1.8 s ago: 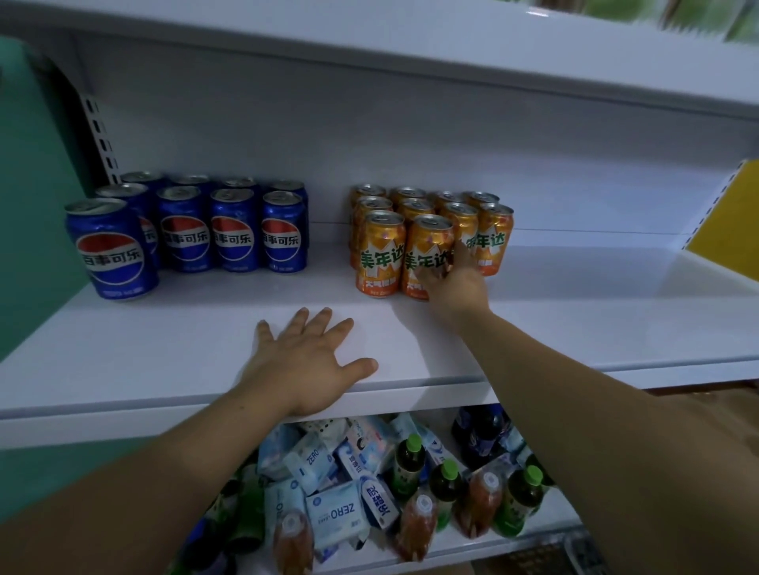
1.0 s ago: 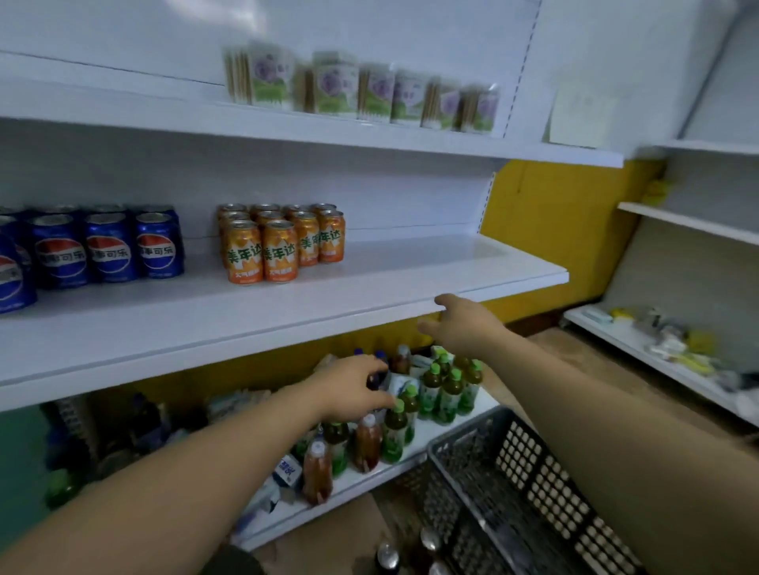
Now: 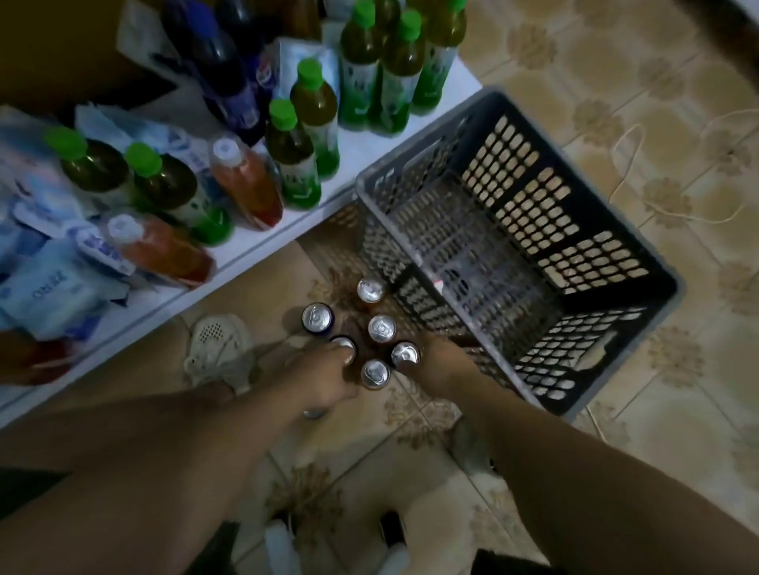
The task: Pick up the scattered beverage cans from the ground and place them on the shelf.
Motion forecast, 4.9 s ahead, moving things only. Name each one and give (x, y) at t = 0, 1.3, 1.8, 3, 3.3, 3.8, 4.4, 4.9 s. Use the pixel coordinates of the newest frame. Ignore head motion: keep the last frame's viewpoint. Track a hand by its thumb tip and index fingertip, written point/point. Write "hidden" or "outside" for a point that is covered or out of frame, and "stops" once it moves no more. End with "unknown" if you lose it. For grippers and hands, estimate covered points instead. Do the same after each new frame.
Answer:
blue Pepsi can: (404, 357) (319, 218) hidden hidden hidden hidden hidden hidden
left hand: (362, 390)/(350, 365) (305, 329)/(302, 186) unknown
right hand: (397, 359)/(410, 346) (409, 104)/outside unknown

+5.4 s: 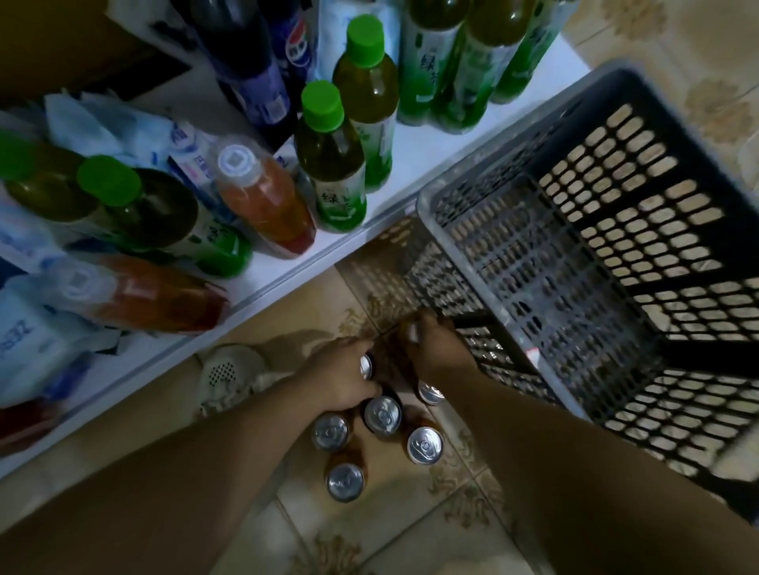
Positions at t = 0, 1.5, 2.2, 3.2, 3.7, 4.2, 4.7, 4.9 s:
blue Pepsi can: (382, 415) (382, 415) (382, 415) (382, 415) (382, 415) (382, 415) (372, 412) (364, 414)

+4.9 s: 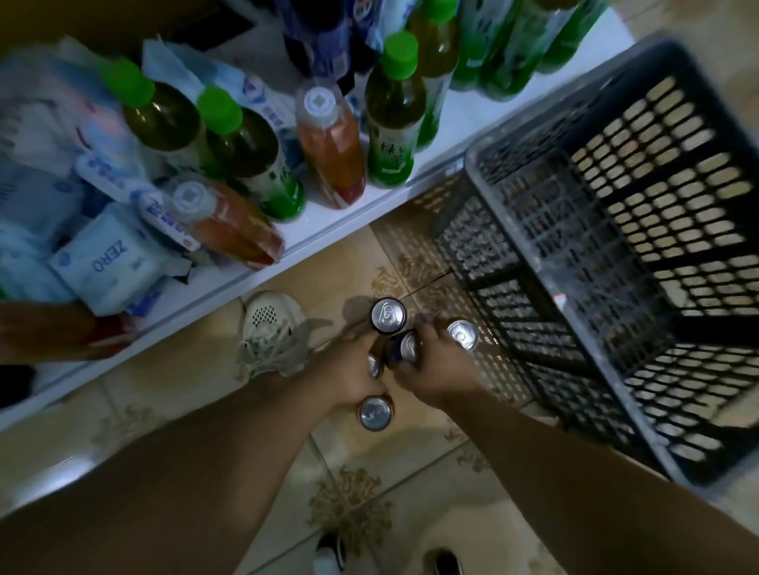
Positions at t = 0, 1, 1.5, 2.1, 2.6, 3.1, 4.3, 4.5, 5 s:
orange Mirinda can: hidden hidden hidden hidden hidden hidden (447, 383) (438, 379) (531, 458)

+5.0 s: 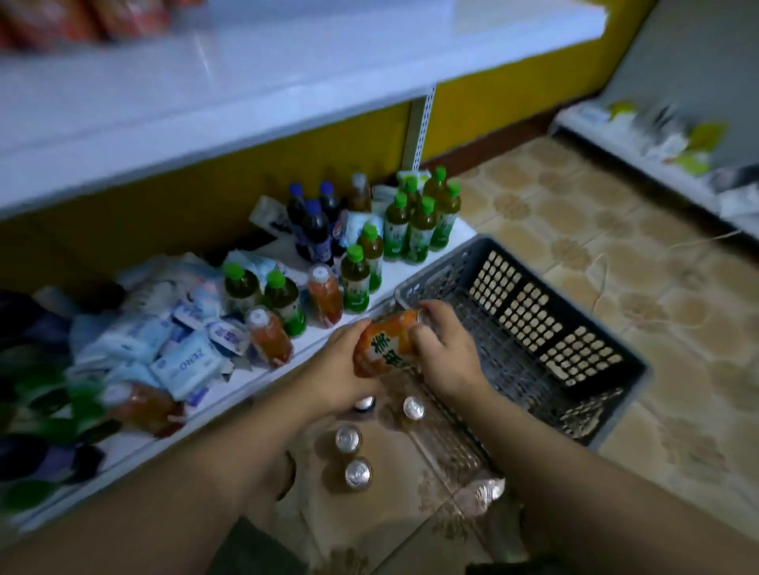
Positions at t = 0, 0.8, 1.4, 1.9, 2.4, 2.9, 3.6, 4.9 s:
orange Mirinda can: (389, 344) outside outside outside outside stops
orange Mirinda can: (412, 411) (412, 411) (412, 411) (412, 411) (412, 411) (412, 411) (408, 400) outside
left hand: (398, 388)/(374, 322) outside outside (2, 90)/outside outside (380, 396)/(368, 348) (387, 415)/(378, 381) (11, 138)/outside
right hand: (411, 324)/(414, 302) outside outside outside outside (410, 271)/(437, 234) (401, 411)/(413, 382) outside

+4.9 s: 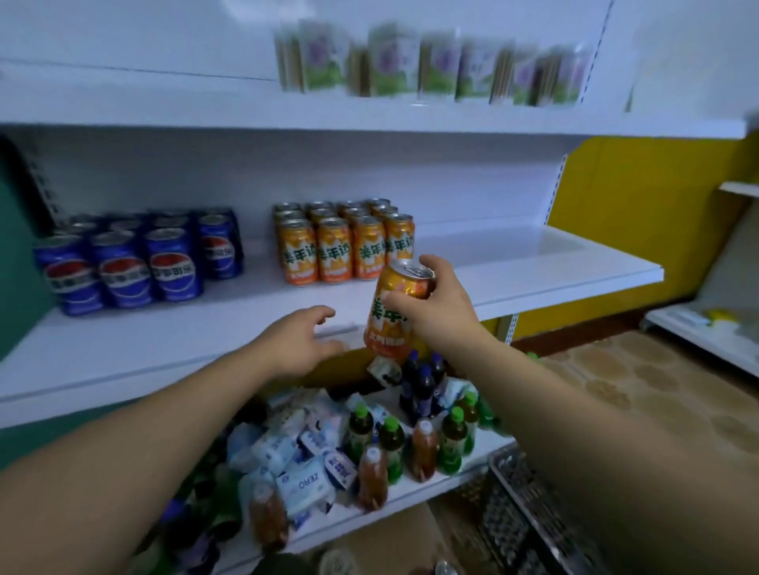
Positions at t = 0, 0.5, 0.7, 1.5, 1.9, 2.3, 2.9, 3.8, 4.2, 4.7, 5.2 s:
orange Mirinda can: (397, 308) (311, 274) (298, 269) (300, 262) stops
blue Pepsi can: (440, 567) (440, 567) (440, 567) (440, 567) (440, 567) (440, 567) (446, 540) (341, 322) (222, 296) (204, 265) (204, 258)
left hand: (351, 343)/(334, 308) (242, 329)/(221, 305) (242, 332)/(221, 308) (383, 411)/(374, 370) outside/(419, 542) outside/(424, 550) outside/(433, 549) (312, 353)/(295, 316) (145, 346)/(126, 327) (147, 345)/(129, 320) (146, 345)/(129, 321)
right hand: (385, 289)/(419, 253) (296, 267)/(323, 236) (287, 261)/(308, 234) (410, 350)/(437, 318) (493, 518)/(517, 484) (457, 556)/(474, 532) (447, 534)/(461, 520) (326, 305)/(358, 270) (205, 289)/(241, 248) (195, 263)/(212, 237) (195, 258)/(216, 231)

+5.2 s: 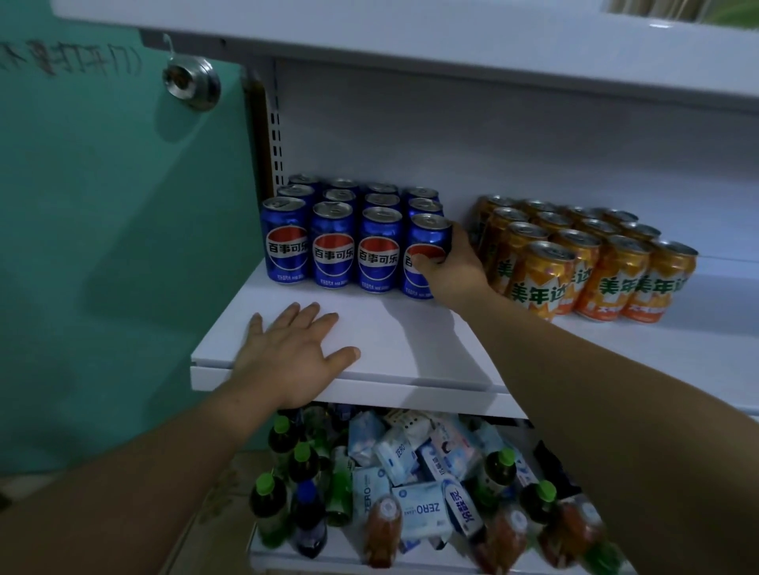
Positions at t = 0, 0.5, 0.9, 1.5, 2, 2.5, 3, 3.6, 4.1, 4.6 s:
orange Mirinda can: outside outside outside outside outside (723, 573) outside (626, 310) (618, 300) (627, 310)
left hand: (354, 343)/(335, 305) (461, 405)/(431, 348) outside outside outside outside/(690, 550) (659, 415)/(618, 359) (533, 373)/(498, 325) (529, 370)/(495, 324) (597, 464)/(549, 384)
right hand: (413, 252)/(438, 225) (605, 323)/(628, 287) outside outside outside (754, 542)/(748, 526) outside (588, 293)/(630, 256) (576, 297)/(616, 260) (724, 418)/outside

